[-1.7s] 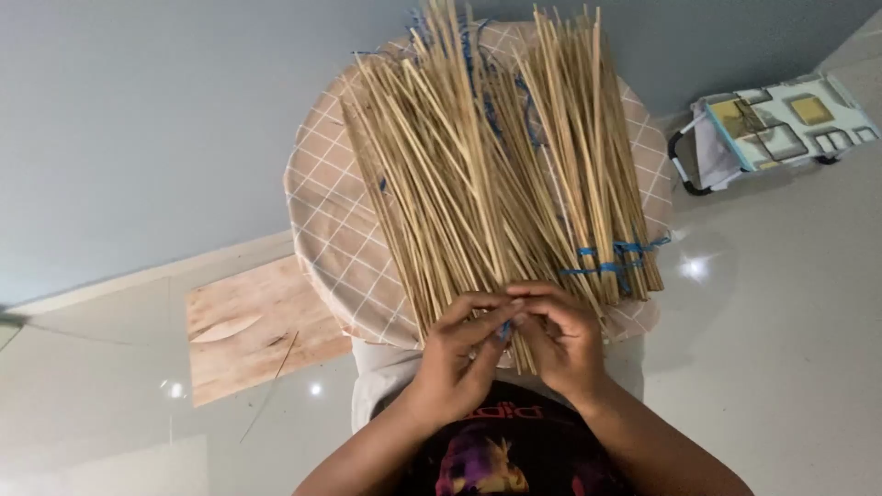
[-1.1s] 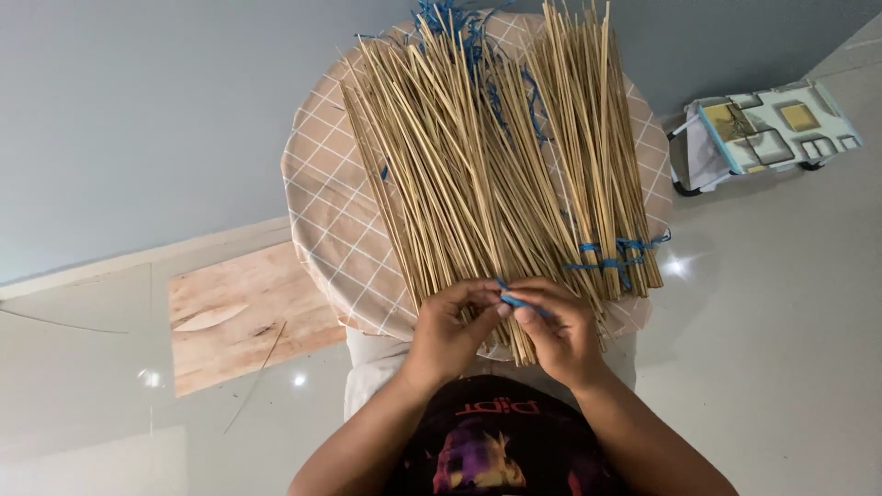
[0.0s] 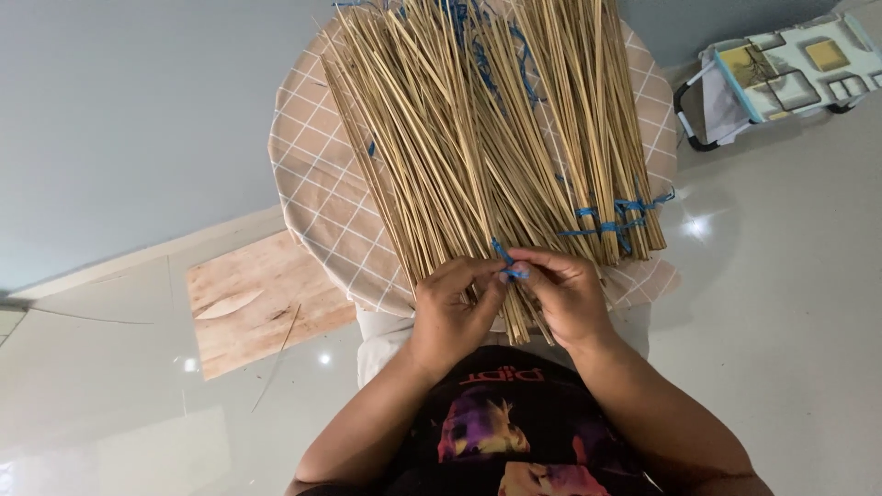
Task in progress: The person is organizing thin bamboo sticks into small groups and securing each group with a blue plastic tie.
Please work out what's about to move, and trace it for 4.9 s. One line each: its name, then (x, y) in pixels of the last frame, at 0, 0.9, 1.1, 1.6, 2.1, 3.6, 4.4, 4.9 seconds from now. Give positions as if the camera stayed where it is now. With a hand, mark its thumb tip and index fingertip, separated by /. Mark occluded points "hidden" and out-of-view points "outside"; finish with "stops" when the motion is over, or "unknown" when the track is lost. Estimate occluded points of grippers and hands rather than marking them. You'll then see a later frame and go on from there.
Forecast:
tied bundle of bamboo sticks: (478, 172) (481, 178) (483, 170) (477, 174) (484, 174) (178, 155) (210, 256) (267, 246)
blue plastic tie: (510, 267) (501, 286) (512, 273) (504, 280) (506, 265) (330, 239) (367, 286) (495, 330)
left hand: (500, 269)/(506, 266) (498, 278)/(495, 259) (503, 282)/(508, 273) (489, 275)/(499, 269) (456, 260)/(466, 263) (285, 174)/(299, 207) (282, 226)/(296, 275) (436, 316)/(432, 292)
right hand: (513, 267)/(506, 253) (511, 280)/(503, 280) (517, 270)/(504, 257) (511, 274)/(500, 267) (562, 264)/(554, 260) (493, 334)/(487, 302) (500, 335)/(500, 312) (503, 338)/(480, 323)

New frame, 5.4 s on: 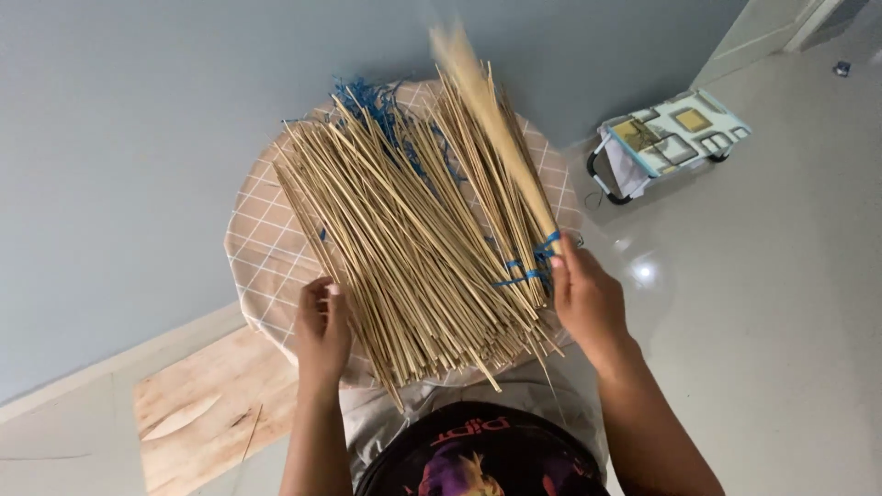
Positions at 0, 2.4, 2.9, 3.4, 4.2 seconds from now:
tied bundle of bamboo sticks: (507, 149) (495, 186) stops
untied bunch of bamboo sticks: hidden hidden (318, 268) (286, 269) (326, 198)
left hand: (338, 291)/(334, 282) (377, 296)/(344, 277) (335, 300)/(312, 277) (306, 297)/(310, 278) (393, 330)/(414, 326)

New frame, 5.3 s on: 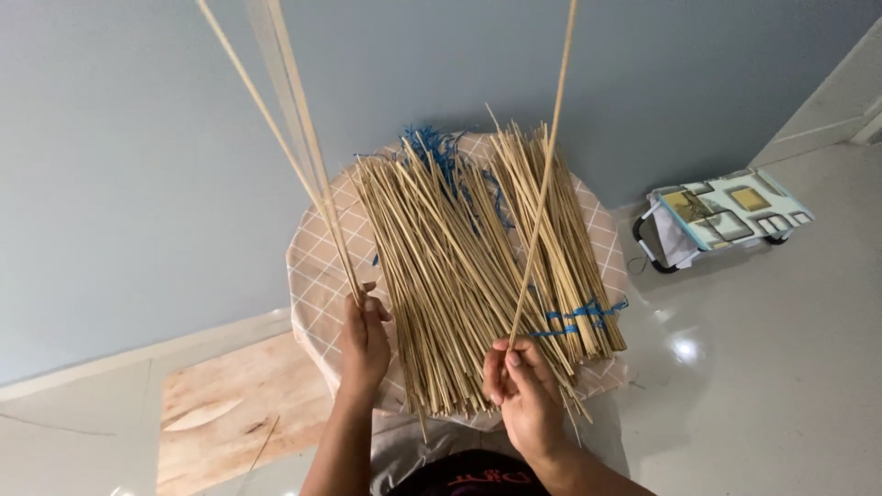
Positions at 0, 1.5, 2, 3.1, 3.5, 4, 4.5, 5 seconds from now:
untied bunch of bamboo sticks: (314, 172) (666, 293) (725, 172) (633, 269) (748, 196) (692, 161) (450, 219) (411, 232)
left hand: (371, 304)/(375, 284) (468, 389)/(465, 317) (412, 321)/(409, 324) (498, 358)/(495, 356) (396, 306)/(383, 312) (362, 310)/(357, 294) (453, 336)/(445, 326) (457, 340)/(443, 328)
right hand: (514, 358)/(497, 351) (541, 333)/(531, 361) (659, 209)/(647, 226) (519, 322)/(504, 340) (722, 176)/(701, 201) (635, 214)/(618, 239) (453, 368)/(469, 389) (452, 379)/(461, 380)

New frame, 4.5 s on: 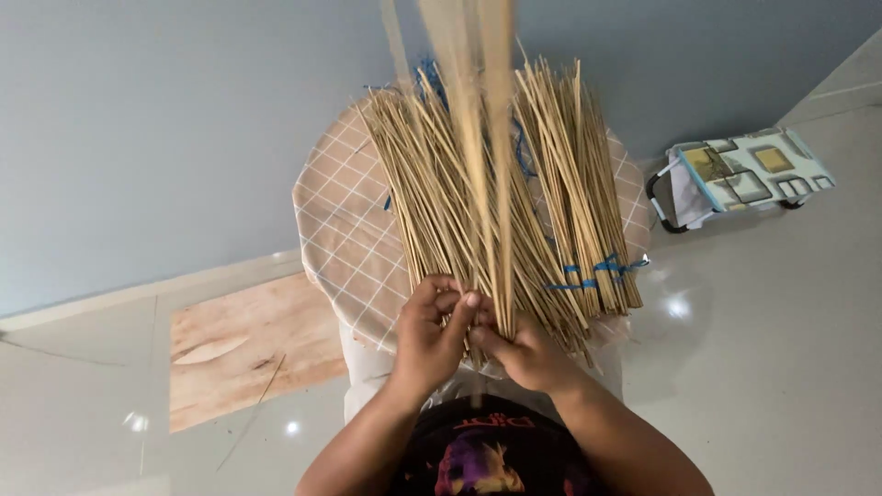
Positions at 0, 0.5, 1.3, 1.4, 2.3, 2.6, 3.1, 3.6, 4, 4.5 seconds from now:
untied bunch of bamboo sticks: (482, 172) (438, 183) (798, 145) (797, 133) (700, 274) outside (784, 117) (712, 224) (746, 217) (766, 268)
left hand: (475, 299)/(467, 288) (479, 303)/(465, 290) (376, 269)/(377, 273) (378, 270)/(377, 278) (500, 317)/(498, 309) (421, 261)/(397, 286) (396, 272)/(394, 287) (505, 344)/(501, 339) (495, 326)/(504, 334) (494, 328)/(495, 314)
right hand: (470, 331)/(485, 354) (468, 343)/(477, 345) (692, 192)/(679, 241) (689, 192)/(668, 232) (607, 271)/(573, 301) (786, 196)/(757, 200) (660, 209)/(644, 226) (536, 320)/(513, 312) (544, 315)/(529, 332) (618, 290)/(603, 312)

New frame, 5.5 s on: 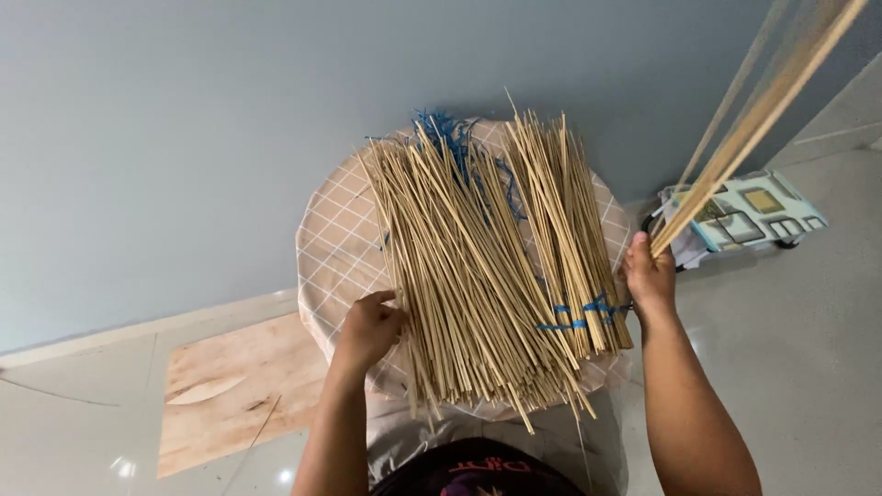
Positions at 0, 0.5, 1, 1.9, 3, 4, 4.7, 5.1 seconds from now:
untied bunch of bamboo sticks: (744, 131) (748, 227) (730, 244) (774, 193) (263, 240) (250, 286) (248, 306) (250, 290)
left hand: (399, 315)/(395, 300) (383, 301)/(392, 286) (408, 314)/(425, 294) (415, 314)/(412, 301) (397, 289)/(415, 322) (352, 304)/(375, 332) (409, 331)/(413, 364) (426, 332)/(422, 366)
right hand: (642, 237)/(635, 253) (618, 256)/(599, 251) (584, 276)/(567, 290) (679, 207)/(667, 228) (466, 360)/(459, 362) (459, 367)/(448, 350) (464, 378)/(469, 391) (464, 378)/(459, 396)

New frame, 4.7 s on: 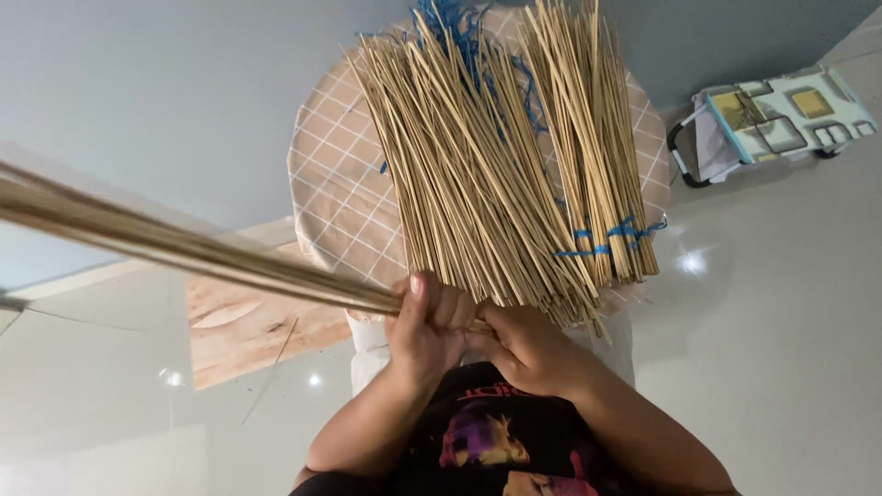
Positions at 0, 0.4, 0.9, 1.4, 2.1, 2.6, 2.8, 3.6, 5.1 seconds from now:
untied bunch of bamboo sticks: (227, 262) (227, 244) (228, 286) (230, 240) (226, 289) (220, 291) (229, 313) (213, 235) (265, 270)
left hand: (411, 282)/(416, 314) (429, 282)/(426, 316) (437, 323)/(430, 349) (437, 292)/(436, 331) (414, 296)/(423, 336) (397, 285)/(415, 332) (416, 303)/(428, 337) (431, 316)/(442, 349) (358, 173)/(351, 192)
right hand: (472, 330)/(477, 342) (472, 330)/(467, 347) (473, 354)/(469, 360) (476, 345)/(474, 352) (469, 348)/(462, 329) (479, 358)/(474, 306) (482, 343)/(474, 322) (470, 384)/(457, 368) (491, 28)/(482, 26)

